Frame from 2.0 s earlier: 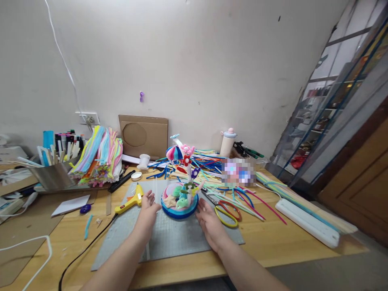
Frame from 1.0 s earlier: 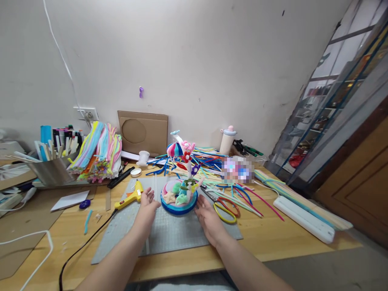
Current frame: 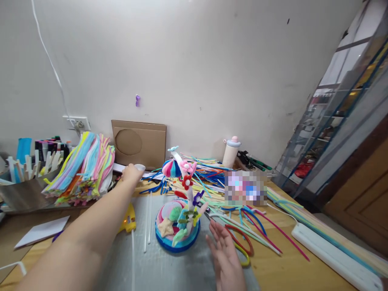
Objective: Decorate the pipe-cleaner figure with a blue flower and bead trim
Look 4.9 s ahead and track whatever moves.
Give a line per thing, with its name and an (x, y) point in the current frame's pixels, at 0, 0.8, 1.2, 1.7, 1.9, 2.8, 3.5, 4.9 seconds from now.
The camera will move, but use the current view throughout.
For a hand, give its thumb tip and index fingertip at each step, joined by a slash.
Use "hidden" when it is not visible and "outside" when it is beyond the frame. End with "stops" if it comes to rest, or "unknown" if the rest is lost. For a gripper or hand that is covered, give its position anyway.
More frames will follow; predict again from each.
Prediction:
white spool of clear bead trim: (139, 171) (133, 215) outside outside outside outside outside outside
right hand: (215, 241)/(217, 226) (212, 247)/(215, 235) outside/(173, 281) outside outside outside outside outside/(210, 272)

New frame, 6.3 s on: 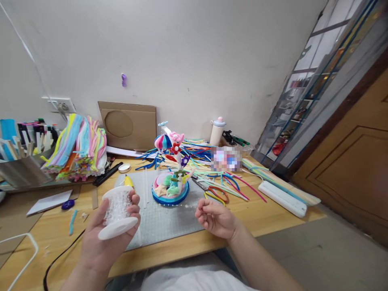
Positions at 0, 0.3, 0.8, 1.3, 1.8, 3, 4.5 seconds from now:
white spool of clear bead trim: (118, 211) (125, 220) (121, 223) (134, 220) (177, 230) (172, 189) (181, 245)
left hand: (113, 204)/(130, 192) (123, 210)/(138, 198) (116, 208)/(136, 199) (127, 205)/(145, 198) (186, 229)/(183, 208) (178, 174)/(175, 176) (184, 253)/(187, 238)
right hand: (203, 210)/(200, 207) (201, 206)/(202, 211) (196, 236)/(191, 239) (195, 196)/(196, 204) (184, 192)/(186, 197) (186, 191)/(181, 189) (184, 242)/(178, 248)

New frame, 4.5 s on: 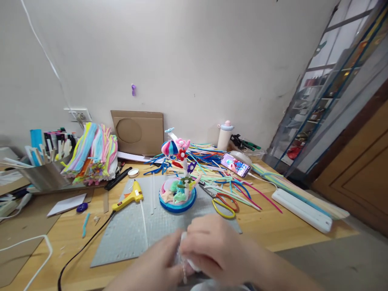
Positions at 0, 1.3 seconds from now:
white spool of clear bead trim: (187, 257) (149, 252)
left hand: (190, 265)/(194, 249) (145, 236)/(161, 227)
right hand: (190, 254)/(184, 260) (220, 217)/(219, 225)

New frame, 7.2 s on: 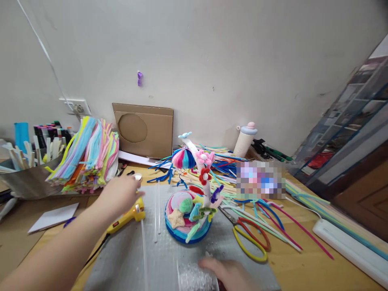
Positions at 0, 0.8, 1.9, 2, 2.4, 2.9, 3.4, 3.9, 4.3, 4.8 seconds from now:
white spool of clear bead trim: (198, 276) outside outside outside outside outside (162, 283) outside outside outside
left hand: (143, 194)/(139, 193) outside outside outside outside outside/(186, 281) outside/(165, 270) outside outside/(176, 289) outside/(143, 289)
right hand: outside/(199, 270) (250, 265)/(246, 237) outside outside outside outside outside outside/(220, 282) outside outside

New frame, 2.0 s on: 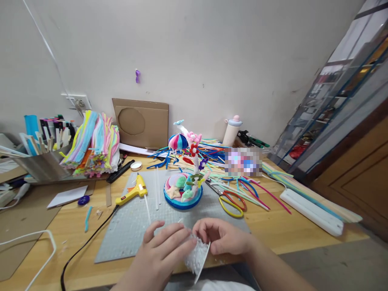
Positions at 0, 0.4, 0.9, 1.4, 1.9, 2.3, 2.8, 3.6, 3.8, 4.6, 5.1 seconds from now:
white spool of clear bead trim: (194, 255) (185, 253) (178, 231) (164, 225) (157, 244) (166, 249) (136, 241) (137, 240) (140, 242) (161, 244) (153, 246)
left hand: (174, 245)/(195, 244) (165, 252)/(187, 246) (165, 239)/(180, 220) (165, 229)/(165, 219) (149, 243)/(173, 229) (171, 256)/(174, 226) (130, 228)/(152, 214) (147, 235)/(145, 214) (151, 236)/(149, 217) (160, 241)/(171, 220) (149, 240)/(160, 220)
right hand: (213, 259)/(204, 243) (208, 221)/(208, 230) (222, 270)/outside (230, 243)/(231, 258) (209, 233)/(204, 222) (215, 231)/(214, 237) (216, 233)/(215, 238) (216, 197)/(216, 198) (215, 190)/(214, 190) (210, 164)/(210, 165) (211, 157)/(212, 157)

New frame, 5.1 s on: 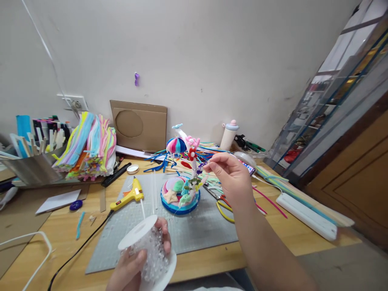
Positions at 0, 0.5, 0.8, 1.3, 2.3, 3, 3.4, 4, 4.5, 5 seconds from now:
white spool of clear bead trim: (150, 255) (148, 256) (146, 256) (137, 260) (147, 274) (198, 235) (242, 201) (231, 191) stops
left hand: (146, 249)/(158, 226) (145, 250)/(158, 227) (143, 252)/(156, 227) (138, 252)/(148, 230) (145, 277)/(173, 250) (200, 244)/(199, 232) (244, 206)/(249, 199) (242, 224)/(244, 229) (214, 237)/(215, 224) (205, 230)/(200, 220)
right hand: (210, 162)/(211, 162) (210, 159)/(212, 160) (213, 167)/(213, 167) (242, 203)/(241, 210) (242, 198)/(245, 209) (337, 200)/(326, 196) (304, 196)/(290, 185) (256, 184)/(249, 176) (247, 196)/(253, 179) (216, 233)/(214, 233)

